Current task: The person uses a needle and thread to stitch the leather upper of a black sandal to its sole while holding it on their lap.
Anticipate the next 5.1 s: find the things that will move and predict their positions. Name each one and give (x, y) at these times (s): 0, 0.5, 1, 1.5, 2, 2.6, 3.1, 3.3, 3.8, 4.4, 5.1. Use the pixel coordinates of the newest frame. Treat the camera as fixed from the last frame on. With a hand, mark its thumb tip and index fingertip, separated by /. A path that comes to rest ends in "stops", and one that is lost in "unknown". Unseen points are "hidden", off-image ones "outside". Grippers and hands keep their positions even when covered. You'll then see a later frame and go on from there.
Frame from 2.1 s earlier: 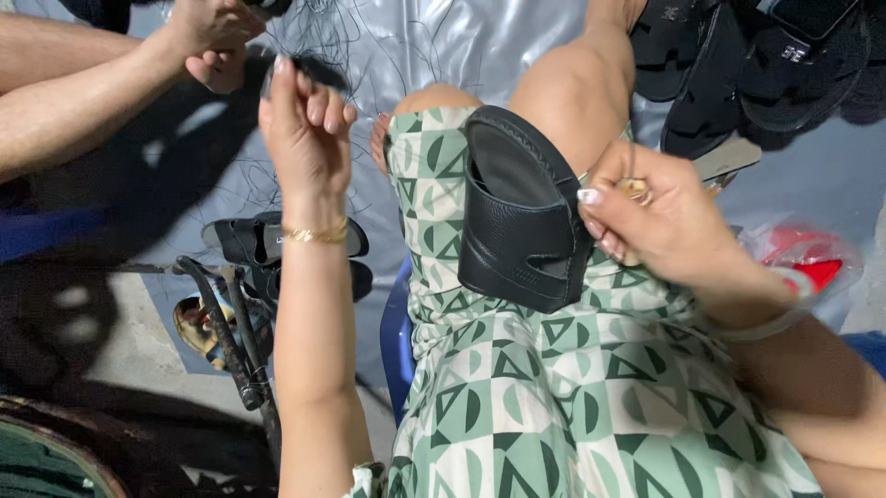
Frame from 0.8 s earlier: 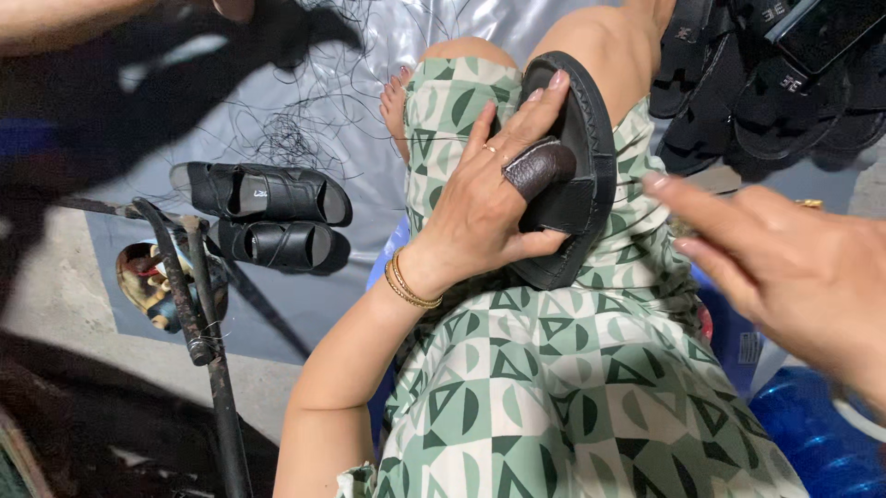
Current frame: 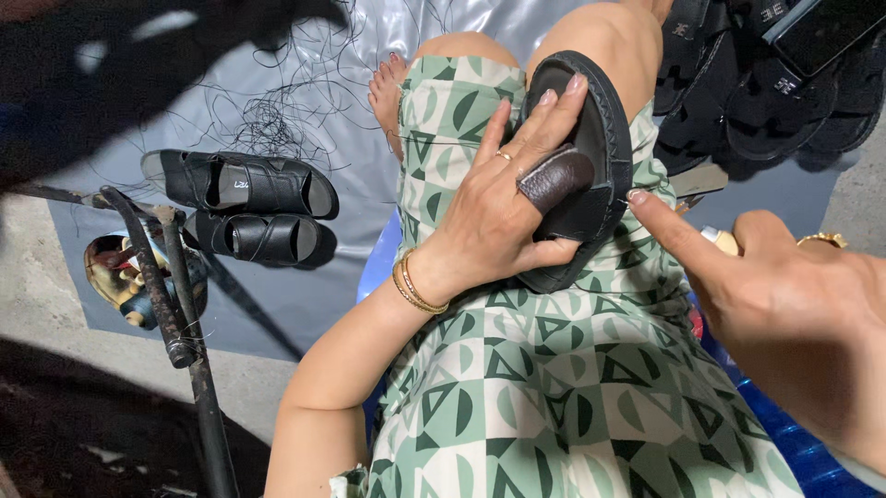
black leather slide sandal: (584, 174) (590, 170) (588, 168) (581, 189) (572, 187) (555, 176) (555, 176) (555, 176) (555, 176) (582, 183) (583, 182)
stitching awl with brass collar: (699, 234) (671, 217) (669, 229) (654, 228) (656, 222) (659, 215) (677, 212) (684, 211) (703, 206) (681, 225) (668, 222)
black stitching thread: hidden hidden hidden hidden (677, 199) (614, 206) (436, 116) (454, 106) (449, 92) hidden hidden
left hand: (577, 228)/(566, 183) (591, 227)/(582, 187) (541, 195)/(540, 179) (587, 151)/(618, 151) (586, 144)/(627, 131) (513, 155)/(497, 159) (332, 60)/(355, 50) outside/(349, 4) outside (596, 234)/(584, 170) (614, 230)/(595, 186)
right hand: (701, 246)/(644, 195) (636, 232)/(639, 198) (662, 237)/(670, 217) (651, 242)/(662, 198) unknown

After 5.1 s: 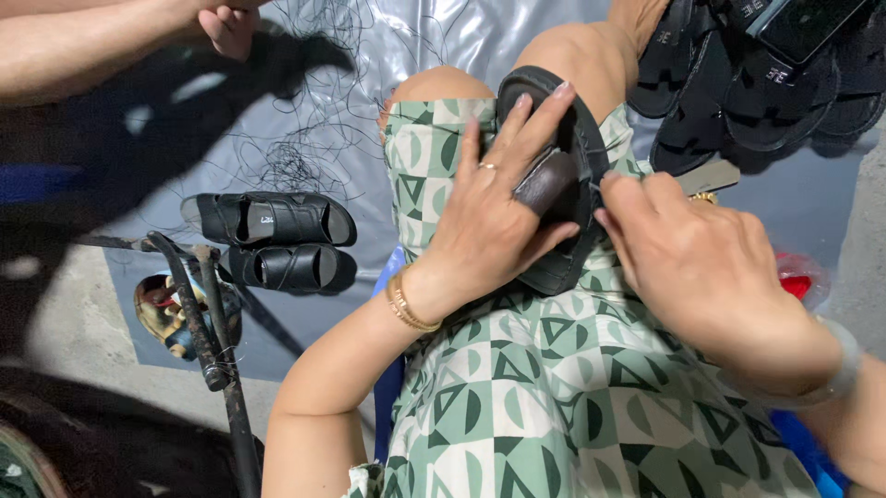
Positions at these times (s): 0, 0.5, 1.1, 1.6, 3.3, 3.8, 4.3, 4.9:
black leather slide sandal: (559, 183) (562, 176) (548, 197) (543, 182) (536, 170) (551, 166) stops
stitching awl with brass collar: (637, 210) (636, 230) (635, 235) (768, 319) hidden (648, 200) (675, 197) (647, 197)
black stitching thread: hidden hidden (591, 179) (644, 252) (432, 145) hidden hidden hidden
left hand: (584, 221)/(561, 182) (534, 234)/(557, 220) (549, 163)/(518, 157) (538, 103)/(484, 117) (381, 107)/(359, 70) (600, 230)/(531, 73) (603, 232)/(535, 76) (609, 223)/(533, 70)
right hand: (603, 212)/(628, 203) (623, 229)/(623, 185) (623, 236)/(619, 194) (733, 313)/(690, 297) unknown

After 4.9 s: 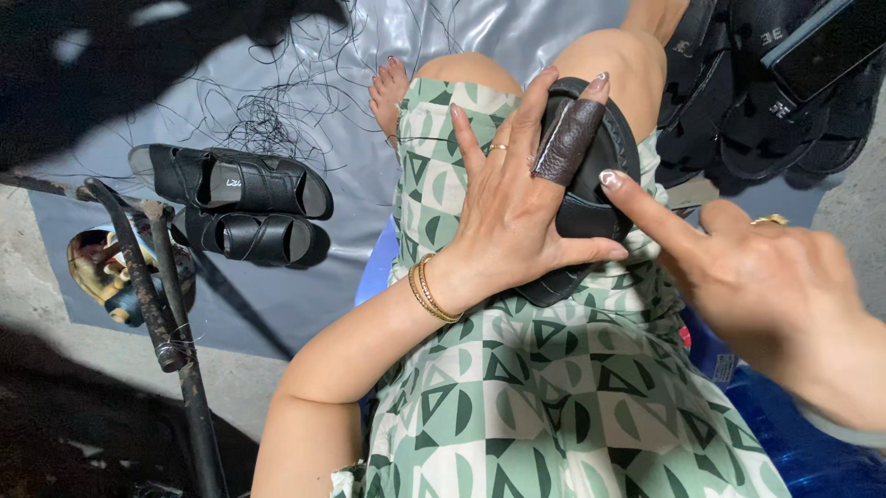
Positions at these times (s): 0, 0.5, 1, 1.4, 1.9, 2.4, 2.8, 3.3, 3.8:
black leather slide sandal: (588, 194) (571, 205) (600, 205) (593, 215) (589, 204) stops
stitching awl with brass collar: (678, 242) (681, 250) (686, 256) (678, 260) (837, 287) (691, 251) (728, 237) (775, 218) hidden
black stitching thread: hidden hidden (626, 194) (633, 213) (686, 251) (657, 251) (491, 140) (494, 120) (446, 116)
left hand: (631, 258)/(592, 93) (540, 165)/(538, 122) (597, 181)/(619, 188) (599, 194)/(621, 187) (531, 127)/(530, 111) (521, 158)/(514, 156) (427, 87)/(423, 90) (374, 55)/(367, 74) (342, 40)/(360, 71)
right hand: (661, 256)/(622, 186) (665, 258)/(661, 198) (679, 257)/(665, 207) (691, 260)/(661, 211) (750, 279)/(747, 277) (710, 227)/(679, 226) (722, 212)/(721, 210) (696, 198)/(730, 140) (799, 125)/(799, 146)

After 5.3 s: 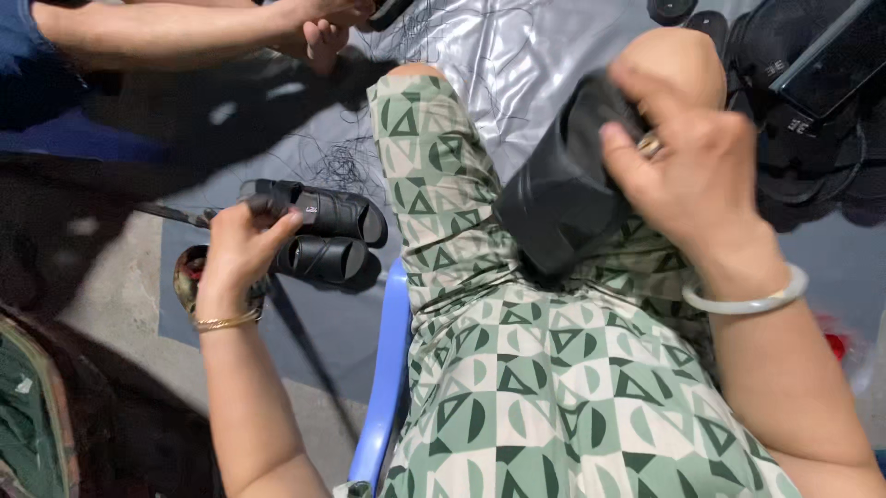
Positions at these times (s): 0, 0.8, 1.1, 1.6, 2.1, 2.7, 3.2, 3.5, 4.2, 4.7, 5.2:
black leather slide sandal: (570, 180) (563, 142) (540, 160) (554, 144) (557, 139) (566, 137) (545, 130) (546, 127) (558, 133) (558, 134) (537, 146)
stitching awl with brass collar: (648, 145) (720, 207) (692, 176) (642, 182) (659, 175) (652, 186) (629, 183) (624, 180) (624, 178) (745, 178) (679, 160)
black stitching thread: (401, 225) (430, 190) (442, 174) (433, 154) (433, 154) (433, 154) (433, 154) (443, 155) (557, 178) (636, 177) (622, 184)
left hand: (298, 215)/(286, 225) (584, 168)/(572, 124) (393, 142)/(359, 158) (592, 215)/(534, 69) (598, 207)/(536, 66) (611, 208)/(550, 69) (583, 198)/(530, 90) (523, 142)/(515, 176) (554, 169)/(544, 165) (575, 174)/(532, 179) (503, 120)/(498, 103)
right hand: (608, 131)/(611, 71) (669, 208)/(668, 220) (686, 194)/(650, 144) (652, 206)/(606, 163) (649, 197)/(610, 162) (659, 202)/(606, 152) (619, 204)/(607, 136) (615, 192)/(602, 136) (611, 192)/(608, 141) (744, 201)/(694, 138) (704, 186)/(679, 209)

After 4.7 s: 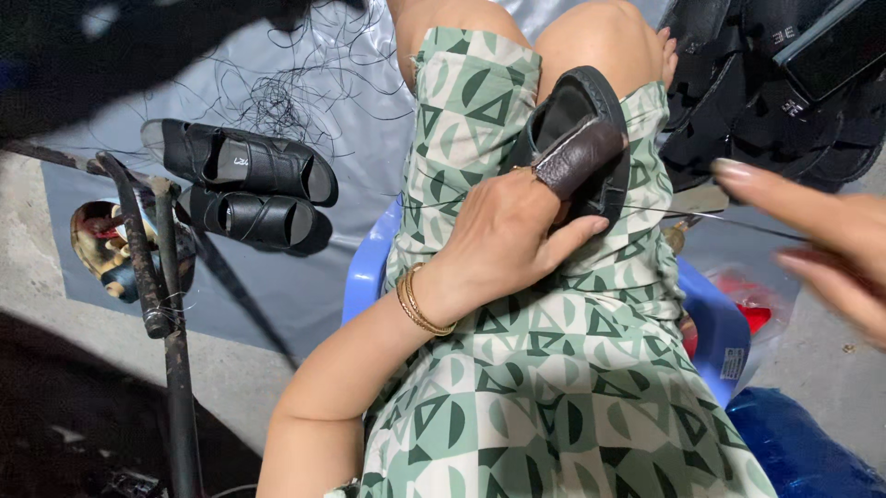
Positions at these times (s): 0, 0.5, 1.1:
black leather slide sandal: (579, 166) (551, 179) (574, 168)
stitching awl with brass collar: (789, 235) (721, 212) (704, 232)
black stitching thread: (658, 210) (643, 222) (630, 236)
left hand: (599, 224)/(542, 221) (508, 140)/(503, 118) (592, 226)/(549, 176)
right hand: (779, 257)/(736, 176) (751, 255)/(712, 269) (653, 218)/(661, 232)

